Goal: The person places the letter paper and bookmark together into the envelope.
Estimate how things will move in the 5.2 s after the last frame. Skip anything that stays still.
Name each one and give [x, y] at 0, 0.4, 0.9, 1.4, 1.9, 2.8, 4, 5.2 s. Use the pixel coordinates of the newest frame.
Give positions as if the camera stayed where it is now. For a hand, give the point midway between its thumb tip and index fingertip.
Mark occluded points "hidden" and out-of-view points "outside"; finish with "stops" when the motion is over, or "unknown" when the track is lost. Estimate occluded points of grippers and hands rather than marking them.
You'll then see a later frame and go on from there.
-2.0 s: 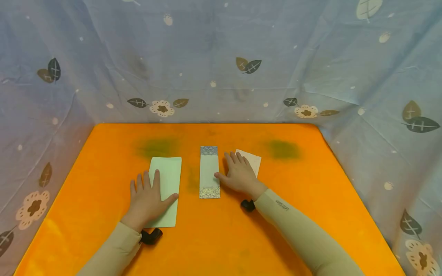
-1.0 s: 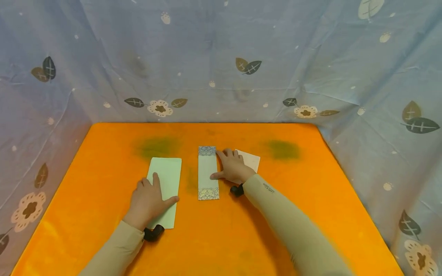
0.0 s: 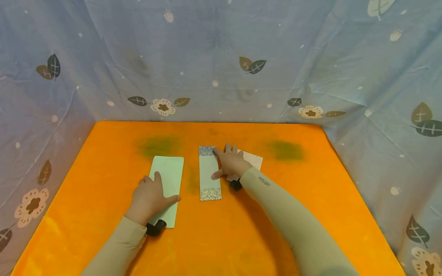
light green envelope: [166, 190] [166, 190] [168, 191] [166, 192] [165, 194] [164, 193] [172, 185] [174, 185]
paper bookmark with blue patterned ends: [209, 172] [209, 172] [209, 172] [209, 173] [208, 175] [212, 182] [227, 176] [233, 172]
left hand: [167, 187] [168, 185] [173, 183] [171, 189] [171, 192] [168, 192] [177, 183] [180, 187]
right hand: [212, 163] [212, 161] [211, 156] [210, 157] [212, 158] [225, 156] [250, 154] [256, 151]

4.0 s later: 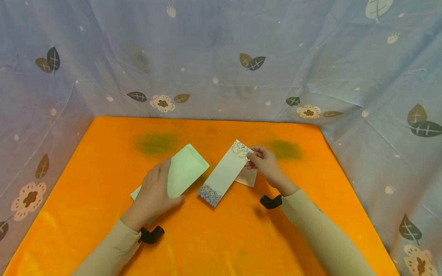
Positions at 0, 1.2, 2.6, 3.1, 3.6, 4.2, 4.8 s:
light green envelope: [172, 181] [174, 181] [172, 192] [173, 191] [175, 189] [172, 193] [172, 190]
paper bookmark with blue patterned ends: [226, 173] [231, 169] [228, 170] [230, 169] [229, 168] [229, 169] [240, 154]
left hand: [176, 179] [179, 183] [180, 195] [180, 193] [180, 191] [179, 193] [179, 189]
right hand: [249, 152] [255, 149] [252, 150] [254, 150] [254, 150] [254, 150] [267, 139]

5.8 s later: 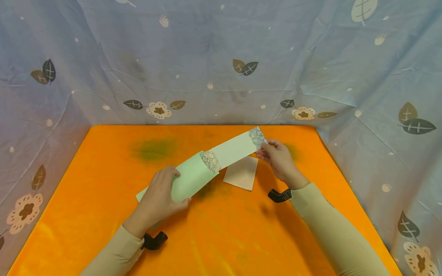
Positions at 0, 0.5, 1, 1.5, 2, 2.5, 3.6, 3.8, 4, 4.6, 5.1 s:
paper bookmark with blue patterned ends: [233, 150] [227, 154] [219, 158] [215, 160] [212, 161] stops
right hand: [264, 143] [259, 143] [251, 149] [247, 152] [243, 153] [244, 154] [243, 160] [242, 159] [239, 160] [229, 164] [222, 170]

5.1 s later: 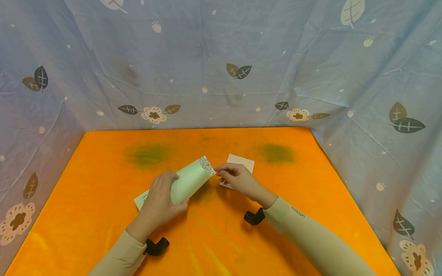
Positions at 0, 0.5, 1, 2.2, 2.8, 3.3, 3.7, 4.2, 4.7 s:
paper bookmark with blue patterned ends: [207, 166] [205, 167] [205, 170] [205, 171] [208, 171] [214, 176] stops
right hand: [218, 173] [216, 175] [214, 177] [214, 182] [216, 177] [215, 179] [216, 176] [214, 178] [214, 180]

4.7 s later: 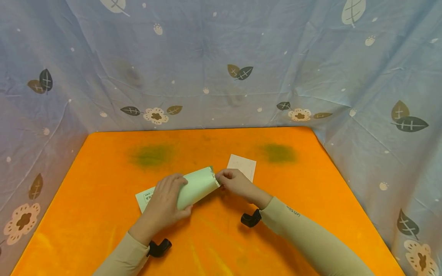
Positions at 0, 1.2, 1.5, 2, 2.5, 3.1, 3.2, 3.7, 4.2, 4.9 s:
right hand: [216, 180] [215, 186] [216, 189] [216, 190] [215, 191] [215, 194] [215, 194] [221, 181] [224, 177] [236, 169]

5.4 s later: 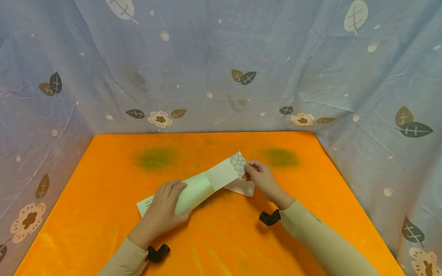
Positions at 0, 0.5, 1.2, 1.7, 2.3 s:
paper bookmark with blue patterned ends: [215, 178] [215, 178] [230, 166] [240, 151] [217, 164]
right hand: [245, 167] [246, 167] [257, 156] [268, 145] [240, 149]

